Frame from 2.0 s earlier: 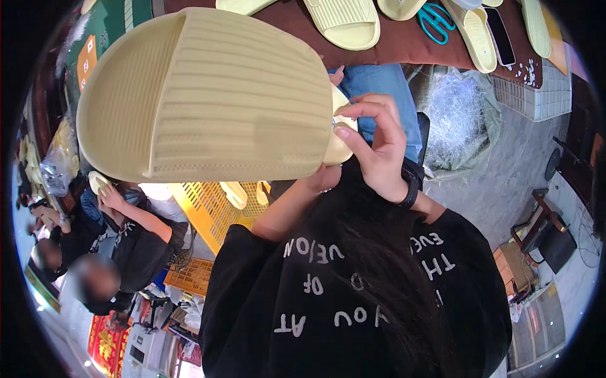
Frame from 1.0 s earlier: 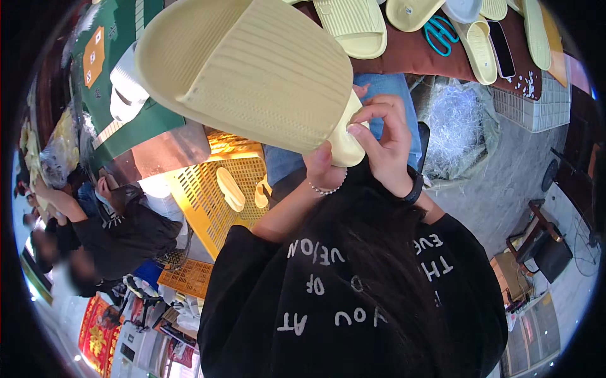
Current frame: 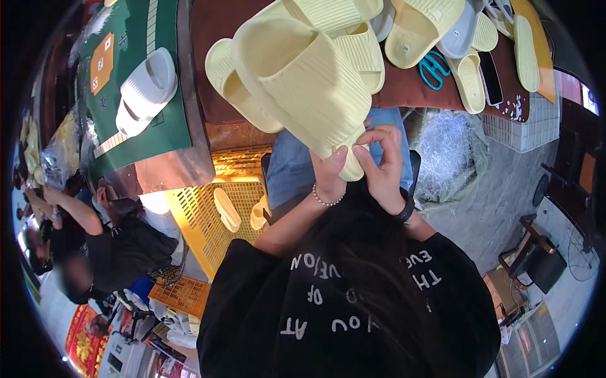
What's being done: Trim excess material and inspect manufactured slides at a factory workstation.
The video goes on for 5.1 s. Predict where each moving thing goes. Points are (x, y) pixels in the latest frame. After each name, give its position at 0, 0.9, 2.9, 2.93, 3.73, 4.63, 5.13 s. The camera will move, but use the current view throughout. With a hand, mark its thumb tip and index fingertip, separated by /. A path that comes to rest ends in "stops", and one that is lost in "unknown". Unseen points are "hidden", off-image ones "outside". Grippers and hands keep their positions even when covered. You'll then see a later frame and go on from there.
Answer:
yellow ribbed slide: (303, 93) (284, 82) (350, 113) (350, 122) (304, 116) (207, 133) (143, 144)
yellow ribbed slide: (233, 87) (233, 87) (233, 87) (233, 87) (233, 87) (205, 142) (143, 148)
left hand: (332, 145)/(344, 104) (338, 142)/(333, 103) (325, 136)/(362, 141) (327, 141)/(360, 148) (258, 117)/(272, 120) (230, 148)/(228, 137) (208, 121)/(210, 115)
right hand: (352, 150)/(362, 142) (351, 143)/(359, 138) (482, 105)/(485, 101) (469, 98)/(471, 87) (371, 136)/(374, 160) (334, 114)/(330, 101) (394, 83)/(402, 70)

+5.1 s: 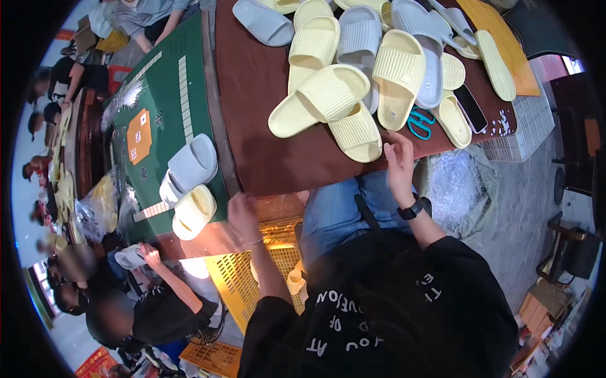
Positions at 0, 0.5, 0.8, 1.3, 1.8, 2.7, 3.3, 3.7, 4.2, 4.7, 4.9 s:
yellow ribbed slide: (319, 100) (315, 117) (277, 165) (303, 168) stops
yellow ribbed slide: (356, 130) (356, 130) (327, 135) (347, 125) stops
teal-handled scissors: (420, 123) (420, 123) (411, 132) (402, 207) (370, 193) (346, 175) (416, 136) (412, 126) stops
left hand: (244, 198)/(246, 193) (286, 132)/(285, 122) (267, 185)/(264, 183) (333, 170)/(332, 150) (332, 141)/(331, 130) (317, 139)/(315, 141) (207, 177)/(212, 172) (365, 205)/(368, 204) (372, 197)/(375, 197) (359, 199)/(355, 192) (334, 192)/(325, 181)
right hand: (388, 146)/(392, 133) (409, 136)/(415, 116) (413, 141)/(420, 127) (392, 224)/(385, 207) (377, 184)/(347, 201) (345, 167)/(334, 184) (422, 147)/(422, 139) (371, 205)/(361, 202) (389, 211)/(386, 189) (456, 194)/(454, 193) (459, 192)/(455, 188)

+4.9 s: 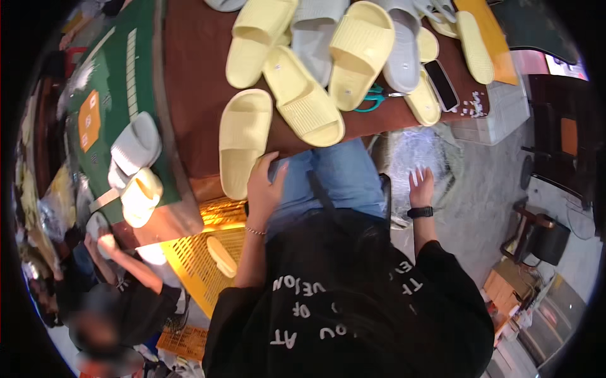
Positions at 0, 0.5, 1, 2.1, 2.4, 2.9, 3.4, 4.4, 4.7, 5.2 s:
yellow ribbed slide: (303, 97) (312, 127) (311, 165) (328, 172) (330, 172) (330, 171) (328, 170) (220, 105) (223, 176) (223, 178)
left hand: (284, 168)/(274, 157) (256, 147)/(249, 131) (305, 161)/(293, 138) (326, 171)/(308, 142) (329, 171)/(314, 143) (326, 169)/(313, 145) (325, 168)/(312, 145) (213, 206)/(179, 203) (187, 201)/(202, 157) (200, 197)/(220, 157)
right hand: (424, 168)/(420, 163) (341, 167)/(336, 166) (341, 169)/(344, 137) (323, 156)/(333, 147) (327, 156)/(337, 148) (329, 153)/(337, 143) (326, 154)/(335, 143) (274, 145)/(270, 130) (267, 213)/(260, 191) (270, 213)/(264, 199)

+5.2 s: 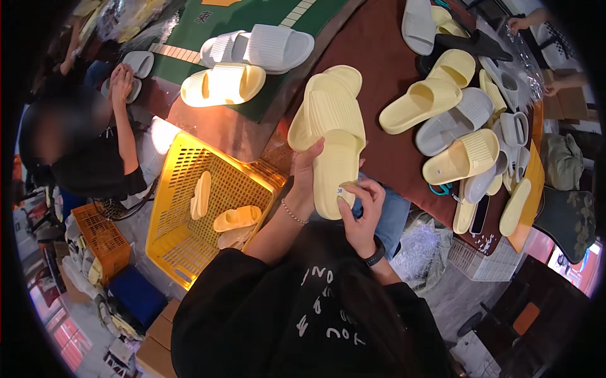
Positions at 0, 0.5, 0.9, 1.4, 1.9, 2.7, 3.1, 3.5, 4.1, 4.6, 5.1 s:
yellow ribbed slide: (335, 145) (358, 151) (372, 151) (378, 150) (378, 151) (387, 149) (401, 156) (398, 150) (425, 165) (408, 165) (417, 171)
left hand: (317, 140)/(346, 129) (335, 150)/(356, 141) (344, 153)/(365, 144) (350, 158)/(368, 147) (348, 160)/(367, 149) (356, 161)/(370, 146) (364, 167)/(377, 154) (354, 153)/(367, 145) (373, 173)/(383, 160) (349, 152)/(368, 149) (358, 154)/(371, 149)
right hand: (340, 201)/(349, 188) (344, 198)/(356, 191) (349, 202)/(360, 194) (351, 204)/(363, 196) (354, 201)/(363, 197) (364, 211)/(376, 205) (360, 205)/(370, 200) (385, 218)/(390, 211) (364, 209)/(372, 205) (465, 238)/(463, 232) (474, 237)/(468, 236)

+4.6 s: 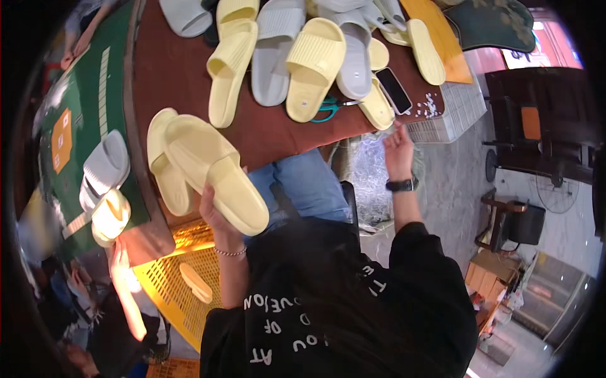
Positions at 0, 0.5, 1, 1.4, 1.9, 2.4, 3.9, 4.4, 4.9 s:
yellow ribbed slide: (169, 170) (169, 170) (169, 170) (169, 170) (169, 170) (146, 101) (83, 48) stops
yellow ribbed slide: (216, 173) (230, 165) (244, 154) (272, 186) (197, 195) (146, 96) (82, 47) stops
yellow ribbed slide: (314, 69) (314, 69) (314, 69) (314, 69) (314, 69) (314, 69) (205, 112) (217, 116) (217, 116)
yellow ribbed slide: (231, 73) (231, 73) (231, 73) (231, 73) (231, 73) (231, 73) (164, 129) (170, 151) (170, 151)
teal-handled scissors: (329, 109) (329, 109) (329, 109) (329, 109) (329, 109) (329, 109) (349, 125) (277, 181) (272, 103)
left hand: (206, 183)/(225, 157) (215, 176)/(230, 153) (227, 174)/(259, 154) (266, 179)/(280, 173) (206, 187)/(209, 184) (160, 136)/(163, 126) (207, 117)/(211, 113) (196, 131)/(197, 136) (161, 111)/(167, 118)
right hand: (405, 128)/(398, 125) (421, 114)/(415, 117) (431, 126)/(429, 135) (299, 126)/(299, 129) (273, 203)/(274, 209) (249, 133)/(237, 132) (345, 135)/(361, 125) (282, 169)/(258, 179) (269, 96)/(262, 100)

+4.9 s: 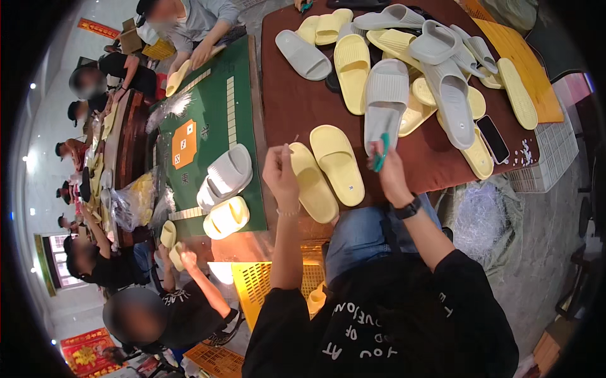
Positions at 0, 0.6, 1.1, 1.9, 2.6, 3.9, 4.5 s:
yellow ribbed slide: (336, 164) (336, 164) (336, 164) (328, 196) (321, 200) (315, 222) (332, 199)
teal-handled scissors: (382, 151) (409, 150) stops
left hand: (289, 149)/(293, 155) (387, 200)/(388, 195) (337, 197)/(320, 187) (328, 216)/(356, 190) (337, 228)/(358, 195) (366, 261)/(354, 225) (332, 227)/(324, 199)
right hand: (380, 144)/(374, 147) (440, 208)/(435, 217) (392, 194)/(392, 184) (367, 242)/(367, 225) (372, 246)/(374, 233) (368, 253)/(381, 240) (481, 187)/(476, 181)

